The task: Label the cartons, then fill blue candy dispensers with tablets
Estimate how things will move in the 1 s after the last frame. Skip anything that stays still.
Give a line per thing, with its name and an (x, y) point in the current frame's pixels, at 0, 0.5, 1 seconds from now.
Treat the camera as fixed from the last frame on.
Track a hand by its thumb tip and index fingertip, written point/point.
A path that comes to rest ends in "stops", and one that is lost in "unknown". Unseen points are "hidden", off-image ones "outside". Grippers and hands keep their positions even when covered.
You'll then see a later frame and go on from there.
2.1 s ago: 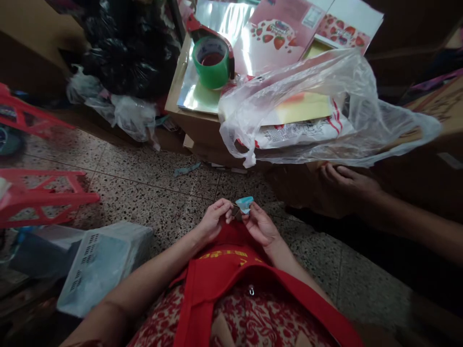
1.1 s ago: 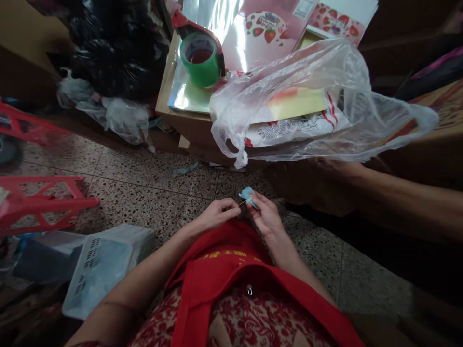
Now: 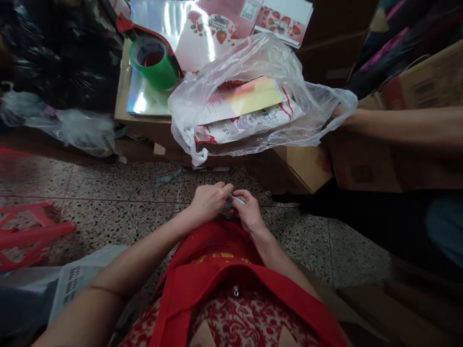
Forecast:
small light-blue wrapper: (237, 200) (242, 191) (234, 189)
left hand: (228, 196)/(226, 197) (236, 196)/(234, 196) (240, 184)/(240, 184)
right hand: (228, 197)/(235, 195) (243, 190)/(247, 188) (241, 195)/(238, 192)

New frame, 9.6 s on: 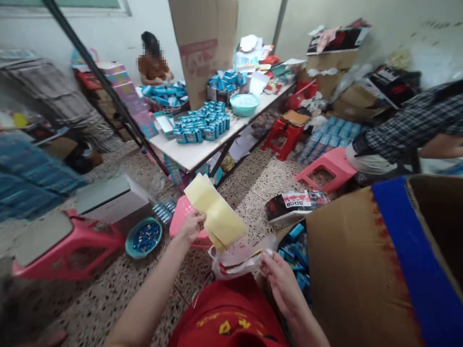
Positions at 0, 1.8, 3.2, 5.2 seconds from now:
translucent plastic bag of labels: (241, 261) (286, 116) (304, 61) (276, 61)
yellow label backing sheets: (215, 212) (287, 114) hidden hidden
left hand: (209, 216)/(207, 210) (278, 125)/(273, 125) (309, 57)/(310, 58) (270, 60)/(271, 59)
right hand: (263, 253)/(262, 252) (295, 101)/(294, 108) unknown

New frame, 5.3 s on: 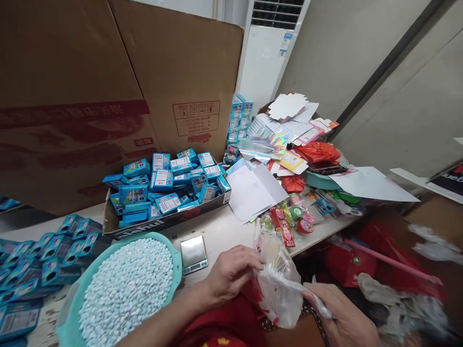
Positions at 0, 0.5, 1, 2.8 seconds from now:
translucent plastic bag of labels: (277, 282) (272, 294) (264, 313) (236, 275)
left hand: (254, 268)/(265, 273) (263, 268)/(264, 276) (272, 299)/(278, 302) (309, 340)/(298, 337)
right hand: (306, 300)/(298, 290) (296, 293)/(284, 291) (276, 285)/(271, 281) unknown

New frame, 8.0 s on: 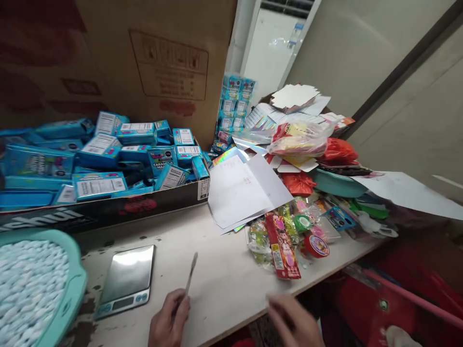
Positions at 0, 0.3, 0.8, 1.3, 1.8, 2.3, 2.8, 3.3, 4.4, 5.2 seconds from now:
slim clear pen: (190, 277) (197, 283) (153, 311) outside outside (238, 299) (237, 282) (247, 258) (232, 256) (232, 257)
white paper sheet with handwritten notes: (235, 192) (234, 197) (283, 250) (227, 298) (210, 294) (207, 307) stops
left hand: (186, 300)/(186, 298) (188, 307)/(190, 304) (150, 344)/(152, 335) outside outside (206, 346)/(215, 334) (223, 300)/(223, 301) (211, 293)/(210, 293) (205, 290)/(211, 286) (207, 289)/(211, 287)
right hand: (268, 296)/(262, 284) (254, 193)/(261, 186) (311, 232)/(304, 220) (228, 262)/(219, 256) (213, 254)/(208, 242) (233, 304)/(225, 293) (231, 290)/(229, 286) (231, 258)/(234, 252) (215, 256)/(220, 261) (215, 256)/(219, 261)

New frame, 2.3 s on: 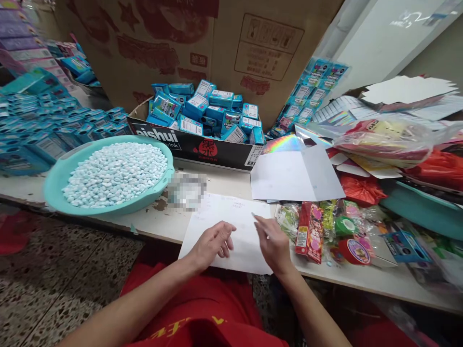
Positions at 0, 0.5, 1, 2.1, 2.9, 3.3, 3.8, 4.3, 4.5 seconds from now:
slim clear pen: (260, 225) (262, 218) (276, 208) (261, 208) stops
left hand: (233, 227)/(236, 233) (247, 222)/(246, 226) (237, 220)/(236, 222) (232, 221)/(236, 221) stops
right hand: (255, 224)/(251, 218) (256, 216)/(254, 218) (262, 201)/(265, 202) (247, 202)/(249, 208) stops

